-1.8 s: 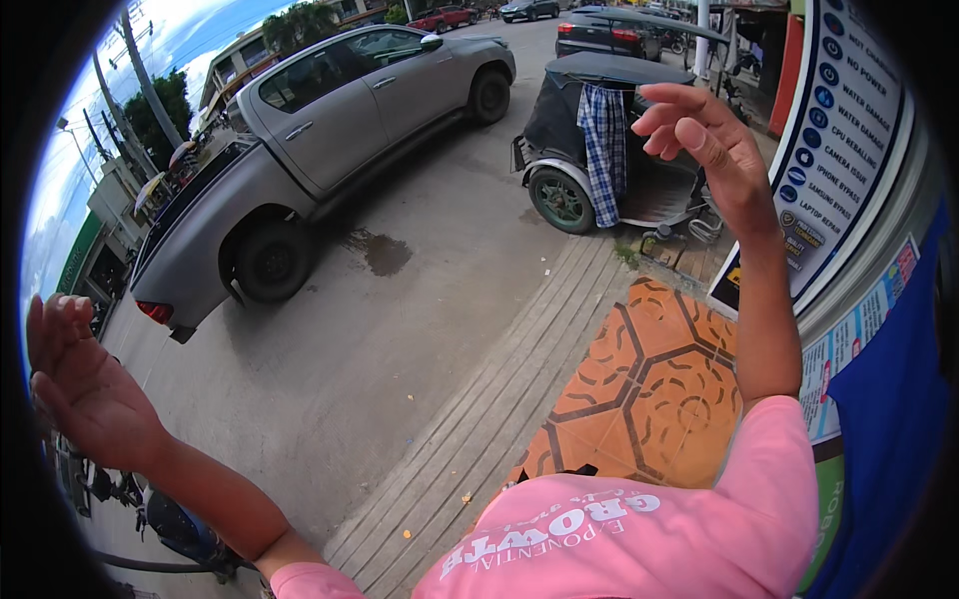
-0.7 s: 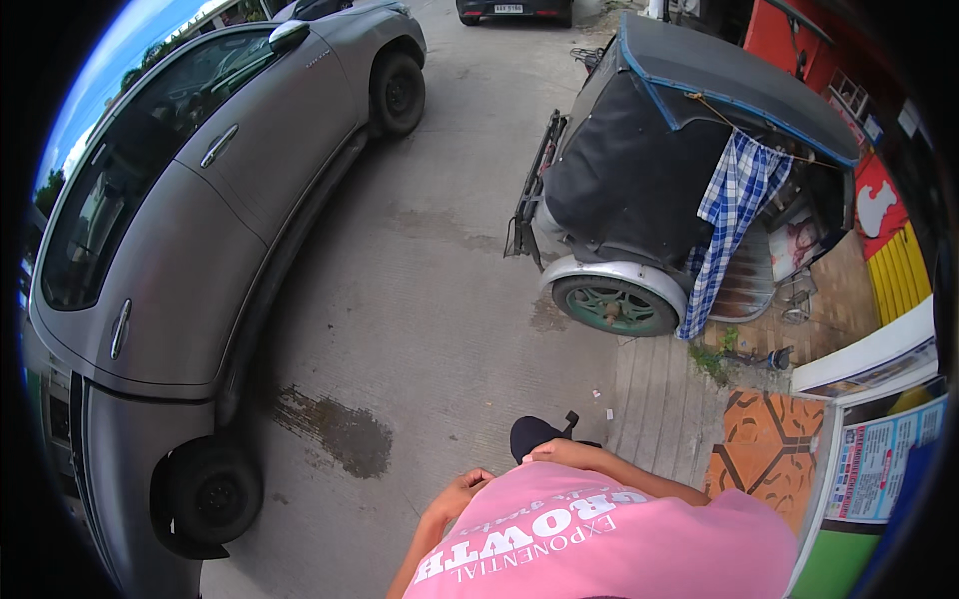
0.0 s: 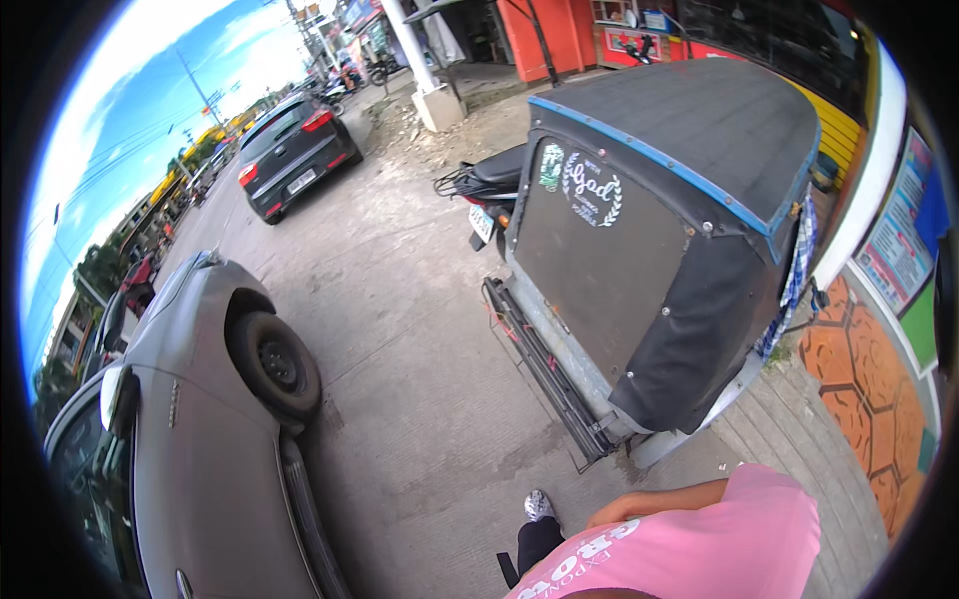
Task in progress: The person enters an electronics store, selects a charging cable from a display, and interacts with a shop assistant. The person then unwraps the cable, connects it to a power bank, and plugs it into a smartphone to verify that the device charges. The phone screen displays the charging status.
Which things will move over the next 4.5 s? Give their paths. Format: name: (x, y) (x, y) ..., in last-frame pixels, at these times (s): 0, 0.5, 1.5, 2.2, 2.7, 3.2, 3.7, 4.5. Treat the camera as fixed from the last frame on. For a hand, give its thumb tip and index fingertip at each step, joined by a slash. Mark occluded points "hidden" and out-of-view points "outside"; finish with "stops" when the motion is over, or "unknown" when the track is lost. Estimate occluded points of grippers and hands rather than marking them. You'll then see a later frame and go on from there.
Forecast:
left hand: (547, 518)/(550, 519) (664, 486)/(659, 488) unknown
right hand: (587, 546)/(581, 549) (664, 563)/(655, 560) unknown

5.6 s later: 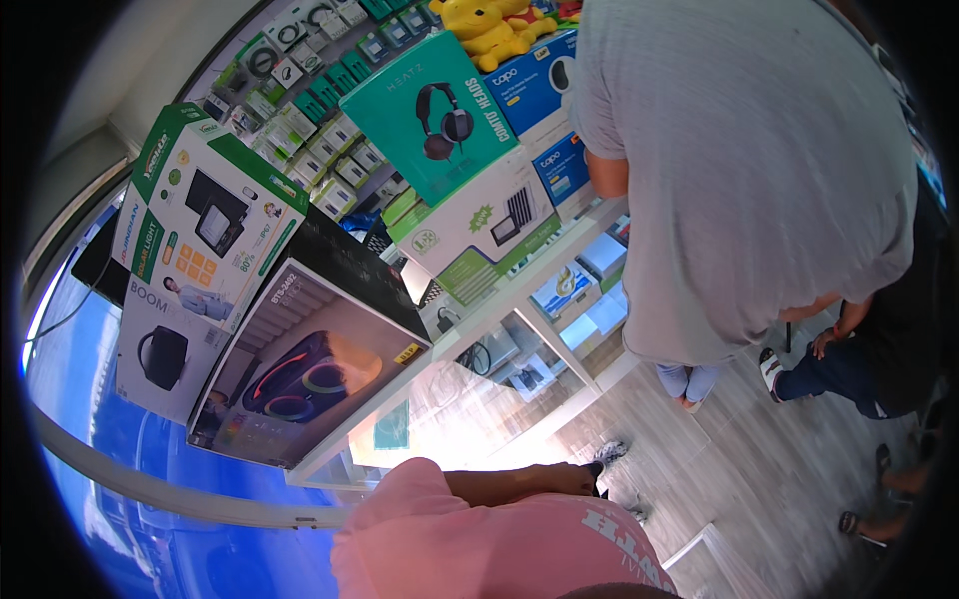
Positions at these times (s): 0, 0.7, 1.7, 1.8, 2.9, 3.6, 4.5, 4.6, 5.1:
glass door with PUSH sign: (734, 577) outside hidden hidden hidden hidden hidden hidden hidden
white swing gate with poster: hidden (896, 138) (896, 138) (896, 138) (896, 138) (822, 80) (823, 75) (821, 68) (813, 49)
left hand: (603, 489)/(594, 488) (760, 506)/(760, 506) (878, 444)/(879, 441) (877, 441)/(879, 438) (782, 42)/(775, 41) (773, 57)/(769, 58) (765, 39)/(761, 39) (766, 37)/(762, 36) (747, 16)/(741, 16)

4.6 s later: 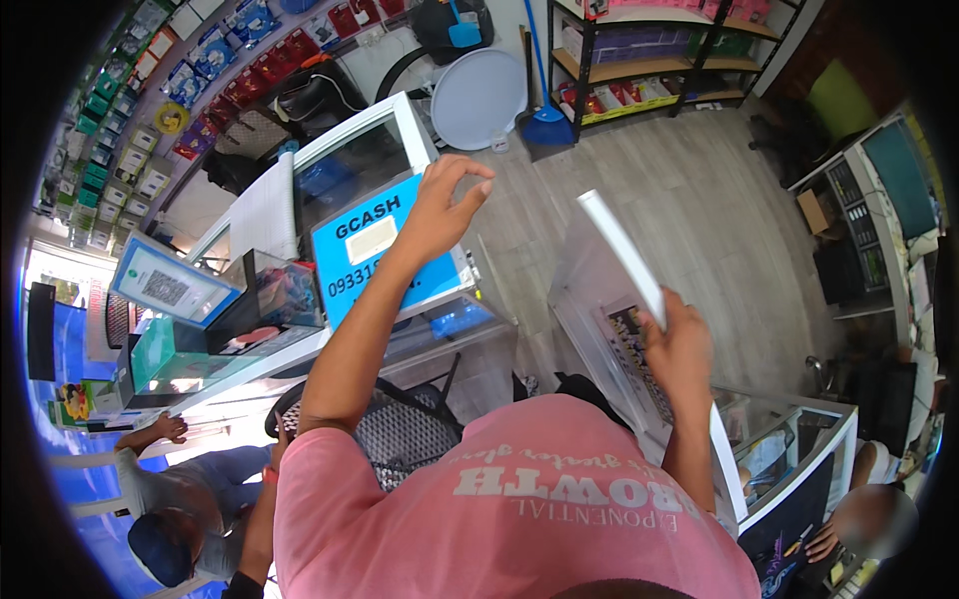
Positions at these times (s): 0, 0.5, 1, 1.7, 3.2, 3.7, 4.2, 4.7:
white swing gate with poster: (629, 344) (712, 258) hidden hidden hidden hidden hidden hidden
left hand: (490, 190)/(489, 177) (621, 52)/(614, 45) (509, 81)/(511, 84) (343, 170)/(346, 179) (93, 207)/(87, 219) (86, 216)/(86, 217) (80, 223)/(82, 223) (80, 224)/(82, 223)
right hand: (647, 317)/(663, 292) (750, 191)/(766, 188) (615, 90)/(615, 96) (371, 92)/(378, 99) (137, 234)/(139, 235) (106, 237)/(107, 235) (80, 208)/(81, 203) (90, 203)/(92, 194)

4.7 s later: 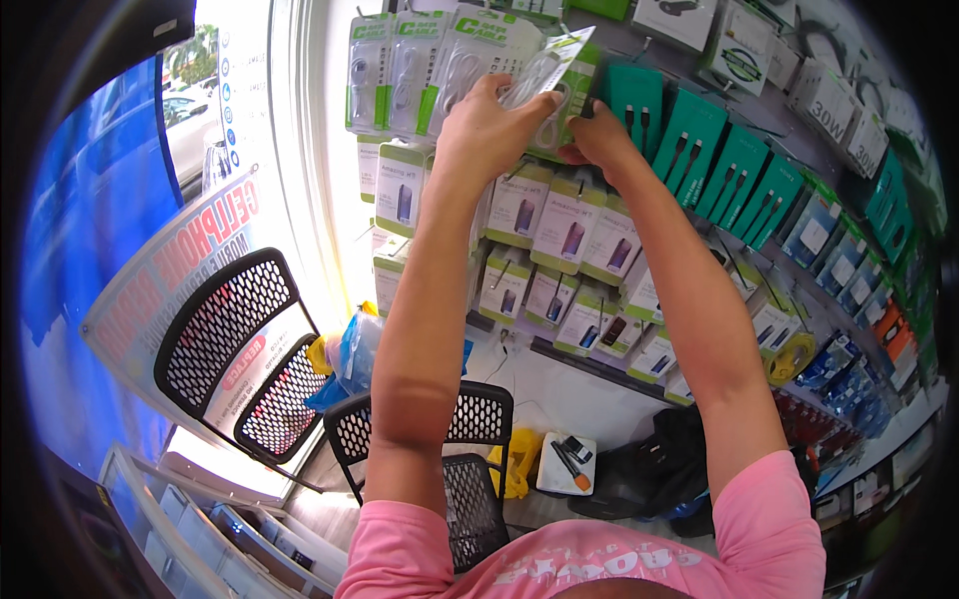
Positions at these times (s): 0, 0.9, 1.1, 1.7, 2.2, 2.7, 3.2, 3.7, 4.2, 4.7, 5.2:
white and clear cable package: (545, 72) (547, 66) (552, 75) (585, 38) outside (548, 52) (563, 84) (652, 151) hidden hidden hidden
green cable package: (566, 105) (569, 96) (565, 107) (548, 105) (568, 70) (588, 316) (567, 373) (694, 376) (817, 466) (846, 543) hidden
left hand: (558, 103)/(499, 90) (536, 100)/(491, 83) (561, 121)/(499, 86) (594, 88)/(536, 33) (550, 28)/outside (528, 117)/(506, 39) (565, 146)/(534, 87) (691, 392)/(678, 375) (805, 489)/(805, 471) (828, 547)/(849, 528) unknown
right hand: (567, 116)/(575, 111) (587, 105)/(599, 110) (582, 109)/(591, 108) (570, 102)/(569, 116) (599, 71)/(590, 89) (616, 328)/(609, 332) (590, 383)/(582, 386) (699, 410)/(695, 412) (802, 494)/(804, 493) (832, 551)/(834, 549) (836, 570)/(836, 571)

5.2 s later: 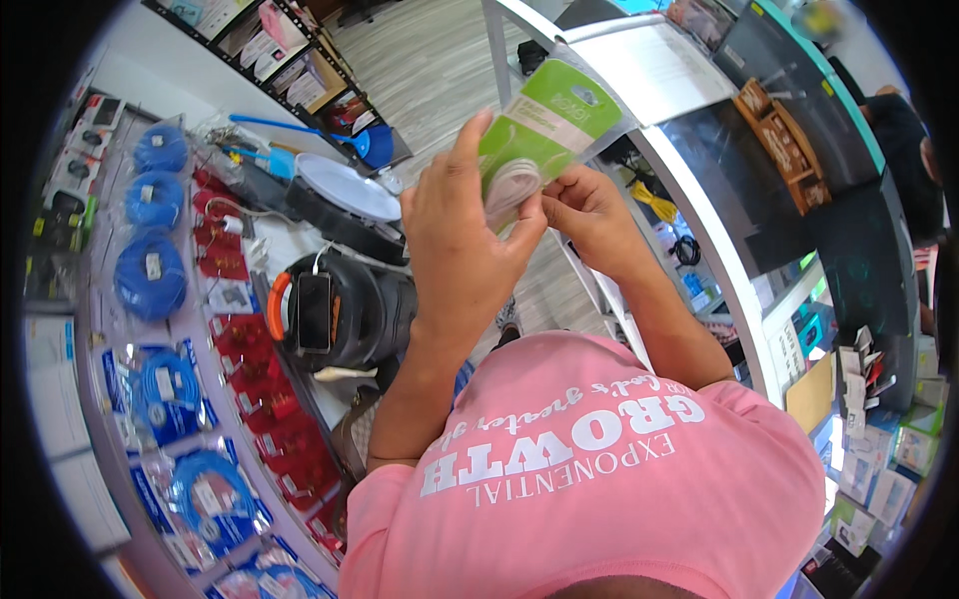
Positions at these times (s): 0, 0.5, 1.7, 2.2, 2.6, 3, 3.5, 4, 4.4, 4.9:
green cable package: (542, 142) outside outside (802, 12) stops
white lined logbook: (656, 67) (656, 67) (656, 67) (656, 67) (656, 67) (656, 67) (656, 67) (644, 72) (659, 92) (653, 80)
left hand: (531, 202)/(485, 115) outside outside (796, 398)/(825, 366) (811, 419)/(829, 402) (738, 243)/(739, 237) (625, 131)/(642, 122) (606, 60)/(602, 47) (620, 56)/(634, 57) (609, 42)/(619, 35)
right hand: (528, 204)/(520, 190) (597, 118)/(584, 115) (740, 288)/(739, 283) (757, 439)/(764, 440) (774, 444)/(783, 448) (753, 357)/(756, 348) (671, 187)/(667, 185) (640, 94)/(649, 96) (682, 127)/(687, 130) (686, 146)/(689, 152)

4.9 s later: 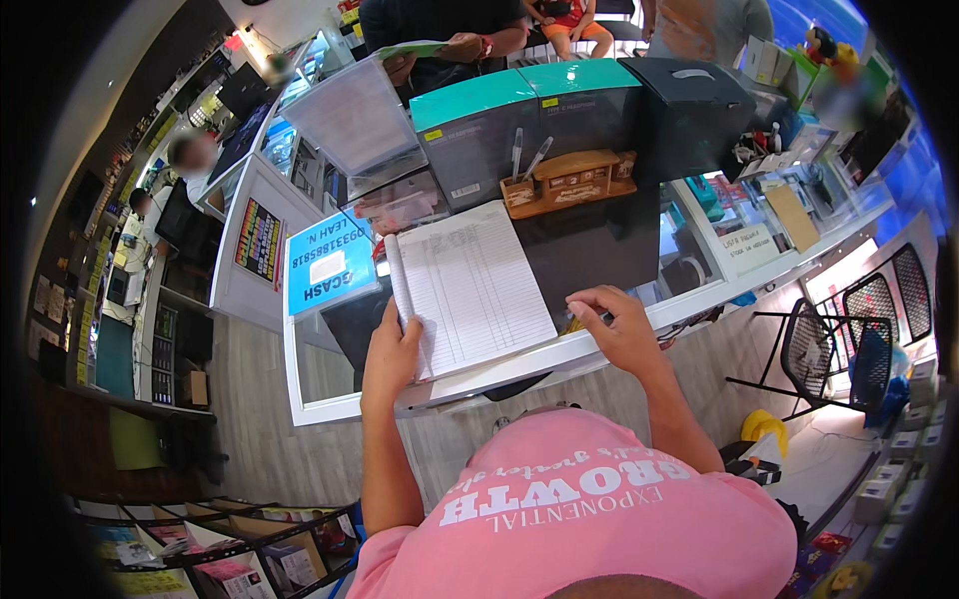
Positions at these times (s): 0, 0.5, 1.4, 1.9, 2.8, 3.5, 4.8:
gray ballpoint pen: (517, 153) (517, 153) (596, 303) (481, 260) (742, 170) (756, 209) (728, 191)
left hand: (414, 319)/(400, 297) (494, 203)/(479, 188) (451, 340)/(445, 320) (391, 309)/(390, 282) (624, 467)/(669, 407) (669, 441)/(693, 390) (586, 430)/(658, 437)
right hand: (577, 309)/(576, 303) (573, 293)/(567, 291) (561, 274)/(543, 262) (413, 252)/(417, 265) (764, 174)/(745, 162) (770, 199)/(757, 199) (731, 188)/(722, 190)

